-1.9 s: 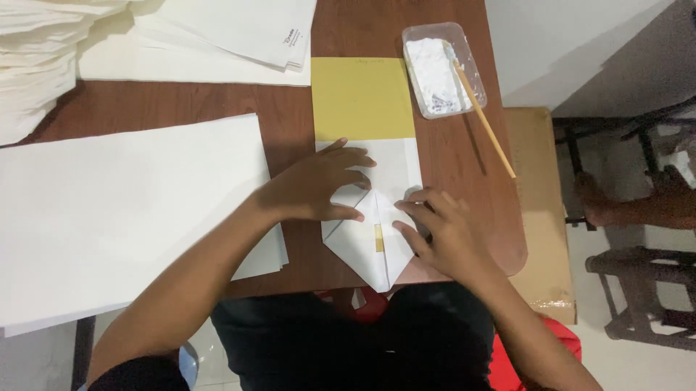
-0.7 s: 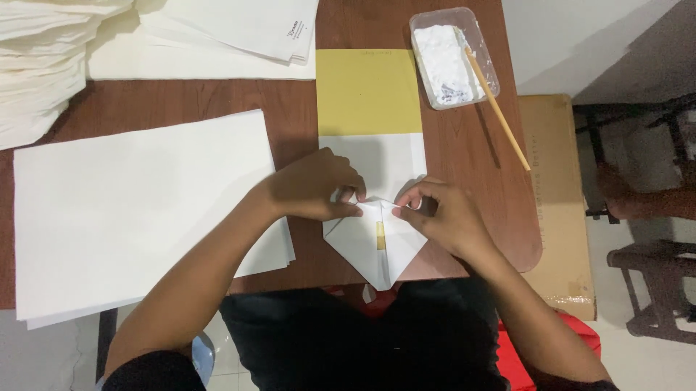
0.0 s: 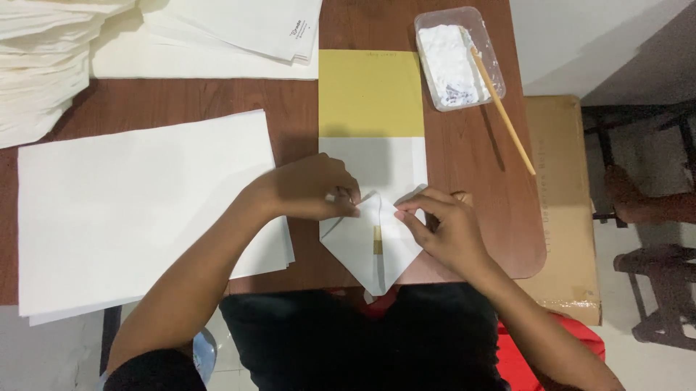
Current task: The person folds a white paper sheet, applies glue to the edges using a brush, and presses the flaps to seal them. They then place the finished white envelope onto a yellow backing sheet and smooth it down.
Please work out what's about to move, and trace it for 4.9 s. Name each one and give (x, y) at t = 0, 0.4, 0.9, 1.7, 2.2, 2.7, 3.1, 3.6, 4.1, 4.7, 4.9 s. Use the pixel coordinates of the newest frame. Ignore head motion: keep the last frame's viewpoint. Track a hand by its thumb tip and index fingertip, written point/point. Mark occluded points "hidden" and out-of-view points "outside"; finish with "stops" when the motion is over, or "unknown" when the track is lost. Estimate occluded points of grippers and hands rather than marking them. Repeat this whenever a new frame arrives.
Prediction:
folded white paper envelope: (375, 206) (374, 208) (377, 210) (370, 214) (369, 215) (370, 216) (370, 215) (369, 217) (370, 217) (374, 226) (373, 223)
yellow cardboard template: (371, 95) (379, 93) (389, 100) (375, 108) (372, 110) (373, 110) (374, 109) (375, 109) (379, 110) (390, 131) (386, 128)
left hand: (356, 205)/(351, 209) (353, 212)/(348, 207) (349, 222)/(354, 206) (337, 230)/(343, 225) (335, 233)/(339, 221) (342, 237)/(341, 228) (358, 245)/(341, 232) (359, 249)/(340, 231) (344, 235)/(340, 229) (338, 238)/(341, 231) (337, 239)/(343, 234)
right hand: (404, 215)/(395, 210) (400, 216)/(393, 210) (406, 218)/(403, 228) (395, 225)/(382, 233) (387, 227)/(385, 245) (383, 247)/(394, 258) (387, 256)/(387, 252) (377, 252)/(380, 216) (398, 255)/(390, 231) (390, 320)/(378, 279) (430, 327)/(418, 294)

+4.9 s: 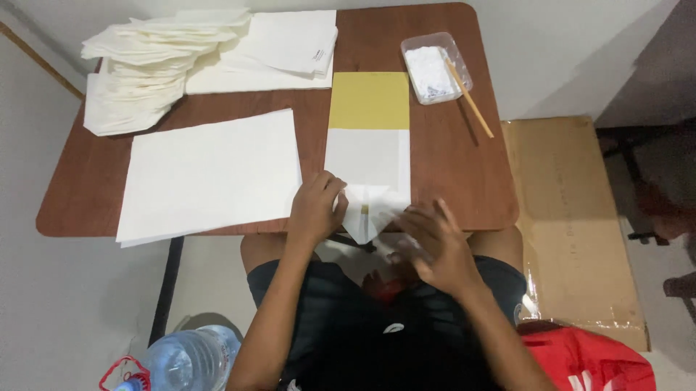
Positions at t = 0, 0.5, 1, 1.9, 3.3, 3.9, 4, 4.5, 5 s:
folded white paper envelope: (368, 181) (366, 185) (375, 187) (382, 150) (381, 137) stops
yellow cardboard template: (370, 102) (367, 106) (369, 106) (372, 81) stops
wooden glue brush: (467, 96) (467, 96) (466, 99) (486, 58) (506, 55) (514, 166) (496, 200) (473, 221) (473, 222)
left hand: (340, 194)/(344, 189) (337, 196)/(342, 190) (331, 205)/(344, 193) (364, 188)/(360, 162) (371, 180)/(370, 158) (364, 182)/(381, 174) (363, 183)/(382, 170) (365, 175)/(378, 161) (362, 171)/(380, 163)
right hand: (405, 247)/(398, 226) (491, 228)/(508, 205) (467, 135)/(497, 114) (478, 47)/(474, 53) (527, 44)/(516, 45) (540, 159)/(535, 160) (513, 200)/(507, 205) (478, 221)/(477, 226) (472, 222)/(477, 227)

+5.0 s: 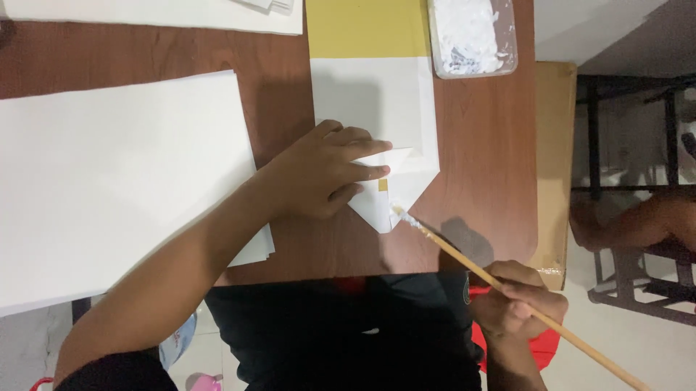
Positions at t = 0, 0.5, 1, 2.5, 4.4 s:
wooden glue brush: (520, 301) (523, 294) (523, 289) (497, 289) (496, 302)
left hand: (357, 185)/(383, 174) (358, 185)/(385, 175) (356, 172)/(387, 175) (351, 167)/(385, 174) (351, 167)/(386, 174)
right hand: (523, 308)/(512, 289) (532, 298)/(516, 283) (534, 296)/(527, 277) (495, 295)/(488, 285) (499, 307)/(480, 299)

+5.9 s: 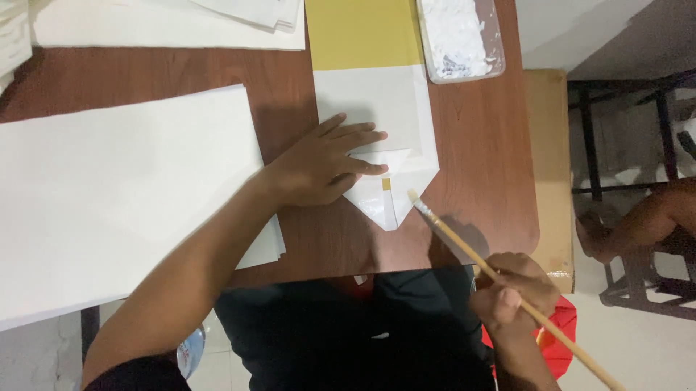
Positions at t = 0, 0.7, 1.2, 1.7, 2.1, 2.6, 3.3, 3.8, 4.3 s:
wooden glue brush: (511, 292) (502, 47) (466, 81) stops
left hand: (353, 170)/(382, 176) (347, 179)/(375, 176) (347, 179)/(374, 180) (348, 178)/(378, 177) (348, 178)/(373, 177) (351, 182)/(364, 181) (354, 198)/(361, 185) (358, 199)/(363, 187) (359, 195)/(359, 188)
right hand: (510, 283)/(489, 288) (499, 54)/(493, 56) (505, 120)/(495, 96) (401, 238)/(408, 243) (394, 231)/(395, 230) (393, 186)/(393, 187) (401, 219)/(409, 206) (404, 212)/(399, 209) (405, 194)/(400, 194)

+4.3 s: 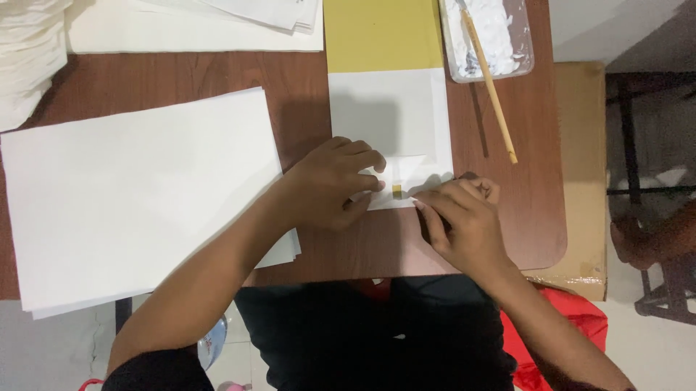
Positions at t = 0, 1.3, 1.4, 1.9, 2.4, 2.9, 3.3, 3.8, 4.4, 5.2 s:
folded white paper envelope: (390, 139) (389, 137) (389, 137) (389, 135) (392, 146) (412, 216) (426, 271) outside outside (339, 185)
yellow cardboard template: (384, 30) (384, 30) (384, 30) (383, 23) (393, 29) (410, 107) (404, 162) (90, 360) outside outside
left hand: (372, 199)/(372, 192) (387, 182)/(389, 156) (385, 182)/(388, 155) (388, 185)/(383, 182) (374, 225)/(373, 208) (394, 306)/(408, 280) (388, 337)/(391, 316) outside outside outside
right hand: (419, 199)/(413, 199) (409, 187)/(415, 176) (409, 183)/(424, 159) (405, 194)/(423, 181) (414, 226)/(421, 216) (435, 297)/(422, 308) (429, 316)/(413, 313) outside outside (377, 270)/(387, 271)

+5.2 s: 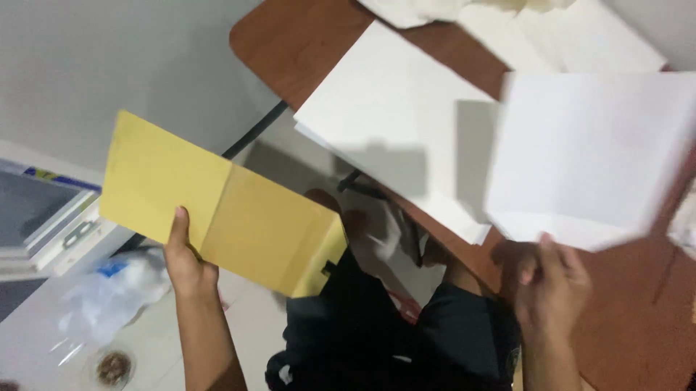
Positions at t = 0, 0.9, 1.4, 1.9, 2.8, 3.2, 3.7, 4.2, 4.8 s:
folded white paper envelope: (587, 160) outside outside hidden hidden hidden hidden hidden hidden
yellow cardboard template: (220, 209) (181, 272) (194, 255) (207, 239) (222, 274) (221, 296) (245, 309) (389, 208) (575, 220)
flat white paper sheet: (397, 128) (397, 128) (397, 128) (397, 128) (439, 129) (459, 134) (592, 249) (610, 282) outside
left hand: (181, 211)/(178, 198) (144, 273)/(139, 259) unknown
right hand: (542, 236)/(547, 244) outside outside outside (433, 181)/(439, 179) (490, 181)/(475, 170) (592, 300)/(579, 306) (557, 339)/(601, 329) (665, 359)/(679, 348)

